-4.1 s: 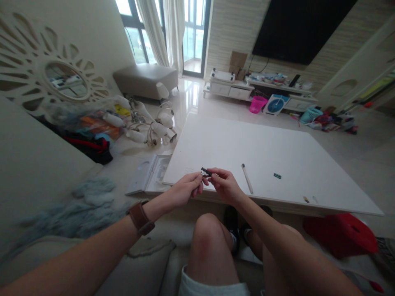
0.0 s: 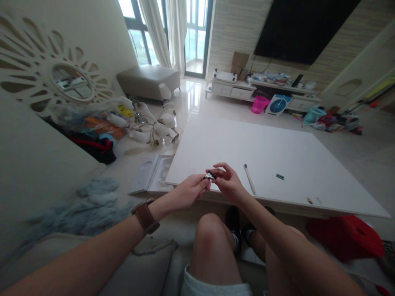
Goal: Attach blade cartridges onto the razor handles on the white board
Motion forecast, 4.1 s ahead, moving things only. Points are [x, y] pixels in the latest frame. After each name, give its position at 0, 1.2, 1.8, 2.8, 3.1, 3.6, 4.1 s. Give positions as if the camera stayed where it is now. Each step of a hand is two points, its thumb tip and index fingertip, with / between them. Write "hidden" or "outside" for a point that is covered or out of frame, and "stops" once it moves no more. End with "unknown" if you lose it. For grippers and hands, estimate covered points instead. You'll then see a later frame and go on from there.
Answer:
left hand: [212, 180]/[208, 191] [216, 185]/[216, 195] [217, 187]/[218, 195] [217, 185]/[217, 193] [215, 184]/[216, 193] stops
right hand: [215, 180]/[216, 167] [222, 184]/[220, 179] [224, 183]/[221, 178] [223, 183]/[219, 178] [221, 182]/[218, 177] [224, 180]/[219, 173] [223, 180]/[218, 168]

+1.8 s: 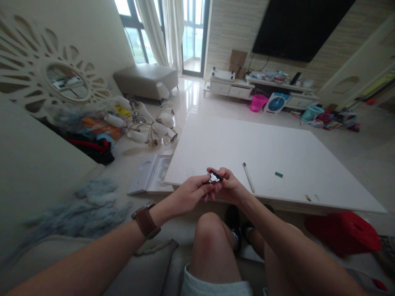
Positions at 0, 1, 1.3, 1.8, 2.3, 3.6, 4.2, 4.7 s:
right hand: [223, 182]/[220, 177] [222, 182]/[218, 176] [220, 181]/[217, 176] [222, 179]/[218, 172] [222, 179]/[217, 167] [226, 181]/[217, 167] [226, 181]/[219, 168] [225, 182]/[220, 170]

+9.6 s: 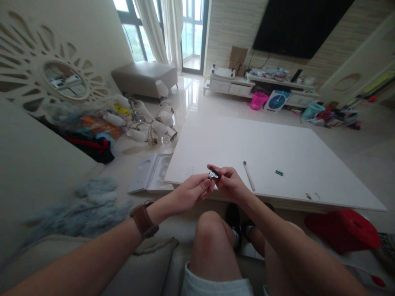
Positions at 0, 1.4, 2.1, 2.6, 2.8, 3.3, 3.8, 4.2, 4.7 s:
silver and black razor handle: [210, 178] [203, 186] [201, 196] [203, 198] [203, 197] [205, 198] stops
green and black blade cartridge: [215, 172] [204, 163] [212, 177] stops
left hand: [214, 179]/[211, 192] [209, 171]/[210, 170] [212, 184]/[212, 183] [211, 187]/[212, 187] [212, 187]/[213, 187] [213, 188]/[213, 186] [215, 191]/[215, 188] [213, 194]/[220, 193] [213, 194]/[218, 189]
right hand: [220, 179]/[219, 174] [216, 171]/[215, 168] [211, 181]/[209, 176] stops

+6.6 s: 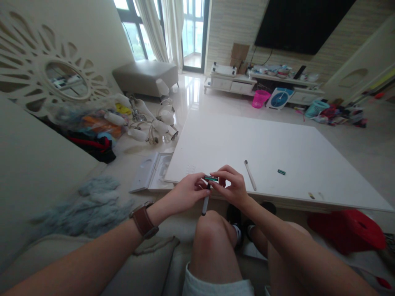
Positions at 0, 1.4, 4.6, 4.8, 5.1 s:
silver and black razor handle: [206, 199] [206, 195] [219, 175] [217, 176] [209, 182]
green and black blade cartridge: [211, 178] [206, 175] [224, 157] [222, 160] [210, 165]
right hand: [212, 183]/[210, 176] [210, 183]/[210, 175] [220, 165]/[217, 167] [216, 168]/[218, 167] [208, 173]/[208, 172]

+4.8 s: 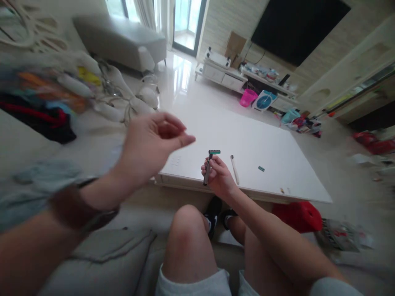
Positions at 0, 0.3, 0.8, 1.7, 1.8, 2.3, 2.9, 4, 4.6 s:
silver and black razor handle: [207, 169] [200, 176] [186, 164] stops
green and black blade cartridge: [215, 152] [202, 157] [201, 160] [200, 167] stops
left hand: [198, 145]/[189, 142] [201, 173]/[198, 165] [192, 171]/[194, 172] [194, 169]/[192, 178] stops
right hand: [208, 161]/[209, 159] [199, 165]/[199, 164] [198, 166]/[201, 164] [198, 171]/[198, 170] stops

